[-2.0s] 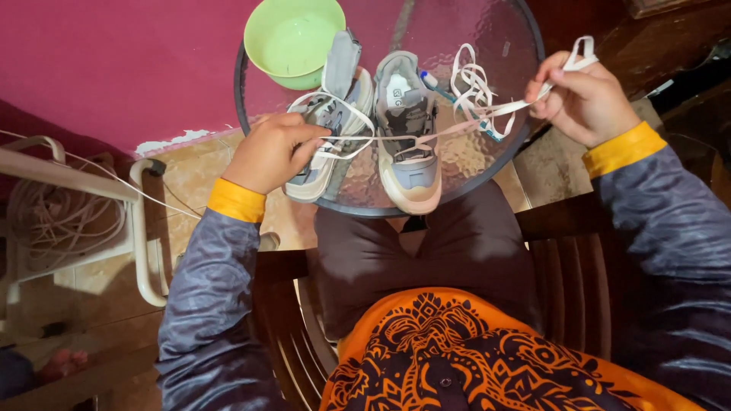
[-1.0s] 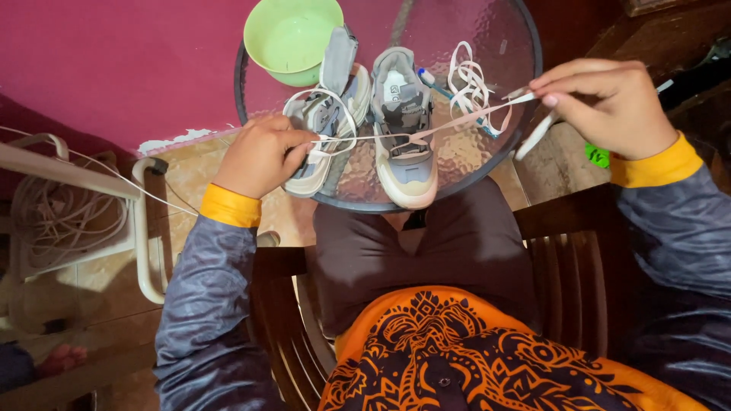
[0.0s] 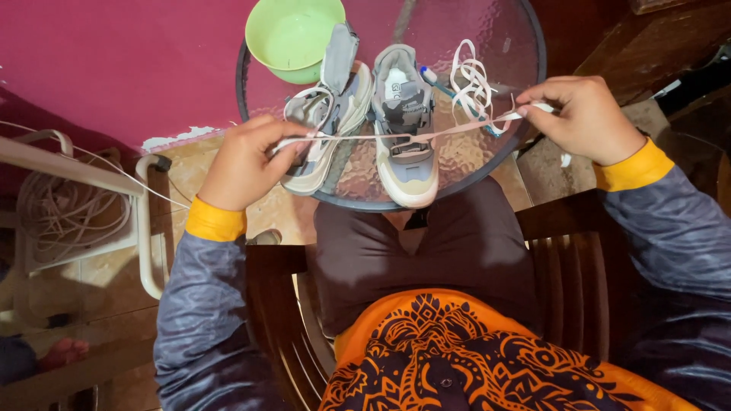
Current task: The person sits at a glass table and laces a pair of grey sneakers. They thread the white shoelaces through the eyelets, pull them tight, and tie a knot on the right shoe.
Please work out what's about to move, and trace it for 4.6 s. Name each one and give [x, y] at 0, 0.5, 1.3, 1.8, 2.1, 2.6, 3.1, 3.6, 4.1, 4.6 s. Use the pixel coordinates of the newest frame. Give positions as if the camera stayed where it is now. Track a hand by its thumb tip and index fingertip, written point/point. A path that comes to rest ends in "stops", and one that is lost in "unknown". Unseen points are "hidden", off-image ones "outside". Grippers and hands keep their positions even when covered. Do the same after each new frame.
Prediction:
left hand: [305, 145]/[310, 131] [292, 153]/[301, 146] [276, 136]/[287, 124] [276, 134]/[284, 125] [277, 136]/[283, 125] [377, 154]/[384, 132] [411, 152]/[410, 133] [415, 143]/[404, 148] [417, 136]/[413, 129] [423, 137]/[417, 127]
right hand: [519, 109]/[517, 100] [523, 96]/[519, 100] [507, 133]/[485, 124] [498, 152]/[473, 145] [491, 152]/[469, 145] [474, 158]/[452, 151] [450, 136]/[449, 126] [439, 141]/[437, 135] [429, 147]/[431, 144] [432, 144]/[434, 147]

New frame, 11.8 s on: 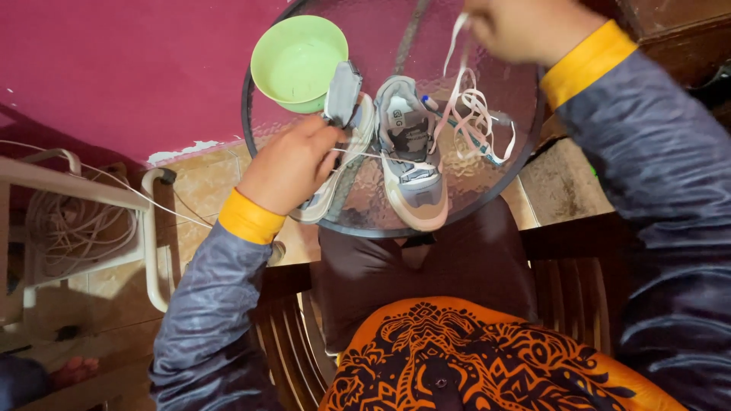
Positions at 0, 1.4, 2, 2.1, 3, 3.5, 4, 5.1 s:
white shoelace: [418, 168] [409, 170] [402, 173] [402, 172] [419, 171] [416, 175] [407, 173] [396, 170]
left hand: [332, 154]/[340, 142] [129, 269]/[132, 252] [357, 302]/[379, 310] [368, 301]/[390, 316] [423, 215]/[416, 193] [412, 194]/[414, 186] [395, 172]/[401, 158] [393, 166]/[394, 158]
right hand: [466, 38]/[469, 39] [453, 99]/[452, 94] [374, 285]/[334, 258] [366, 267]/[344, 264] [480, 147]/[450, 130] [427, 159]/[410, 163] [410, 172]/[411, 169] [403, 167]/[405, 167]

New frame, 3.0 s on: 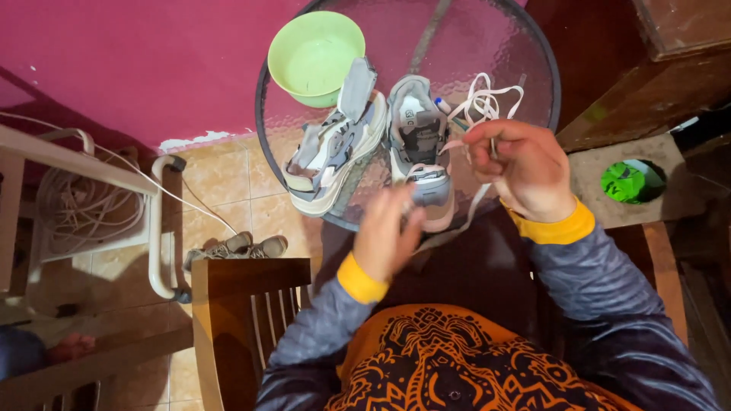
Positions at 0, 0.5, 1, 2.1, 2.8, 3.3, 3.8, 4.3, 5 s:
white shoelace: [427, 175] [423, 178] [415, 175] [404, 172] [406, 166] [406, 166] [408, 166] [413, 167] [398, 165]
left hand: [428, 217]/[423, 195] [419, 196]/[421, 188] [404, 172]/[410, 159] [402, 167]/[403, 159] [343, 126]/[353, 132] outside [67, 136]/[32, 116] [385, 173]/[380, 167] [353, 159]/[351, 158]
right hand: [491, 152]/[462, 134] [436, 161]/[419, 165] [418, 174]/[419, 171] [412, 168]/[414, 169] [409, 180]/[411, 164] [436, 166]/[419, 158] [458, 155]/[441, 142] [449, 147]/[441, 144] [452, 146]/[441, 139]

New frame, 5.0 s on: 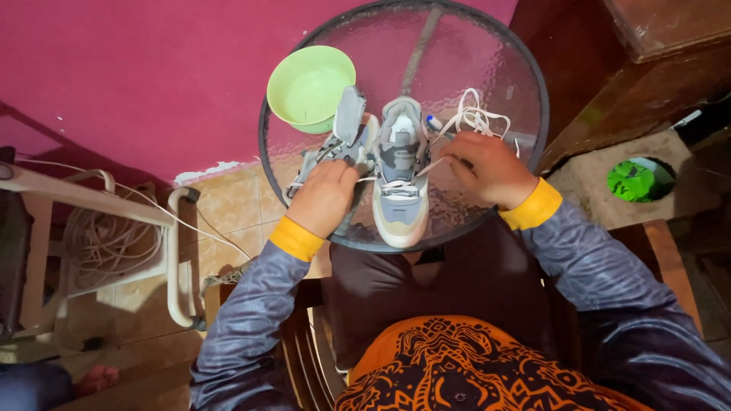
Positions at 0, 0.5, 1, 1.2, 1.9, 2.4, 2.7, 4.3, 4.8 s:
left hand: [355, 180]/[354, 179] [375, 181]/[369, 179] [361, 173]/[355, 171] [376, 184]/[372, 173] [376, 169]/[373, 171] [382, 171]/[376, 176] [379, 173]/[374, 174] [182, 231]/[184, 225] [227, 258]/[240, 262]
right hand: [449, 160]/[438, 155] [393, 265]/[378, 241] [395, 249]/[390, 239] [396, 253]/[386, 235] [416, 242]/[406, 228] [445, 166]/[435, 158] [464, 155]/[454, 148] unknown

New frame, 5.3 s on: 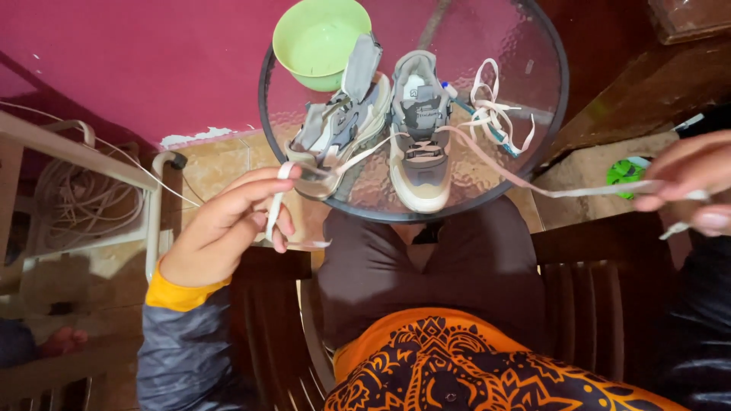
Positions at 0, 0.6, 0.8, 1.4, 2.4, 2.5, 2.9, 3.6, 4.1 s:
white shoelace: [420, 147] [427, 151] [425, 150] [426, 148] [429, 146] [449, 215] [417, 133] [423, 135] [431, 140]
left hand: [265, 218]/[293, 187] [339, 255]/[375, 242] [338, 254]/[377, 241] [360, 252]/[383, 245] [408, 280]/[433, 243] [456, 247]/[484, 199] [428, 119]/[450, 73] [414, 137]/[435, 103] [297, 114]/[304, 115]
right hand: [691, 220]/[655, 191] [497, 249]/[481, 247] [502, 235]/[467, 239] [471, 236]/[466, 239] [443, 90]/[441, 104] [397, 103]/[397, 110] [396, 157]/[397, 175] [411, 129]/[421, 159] [516, 62]/[469, 87]

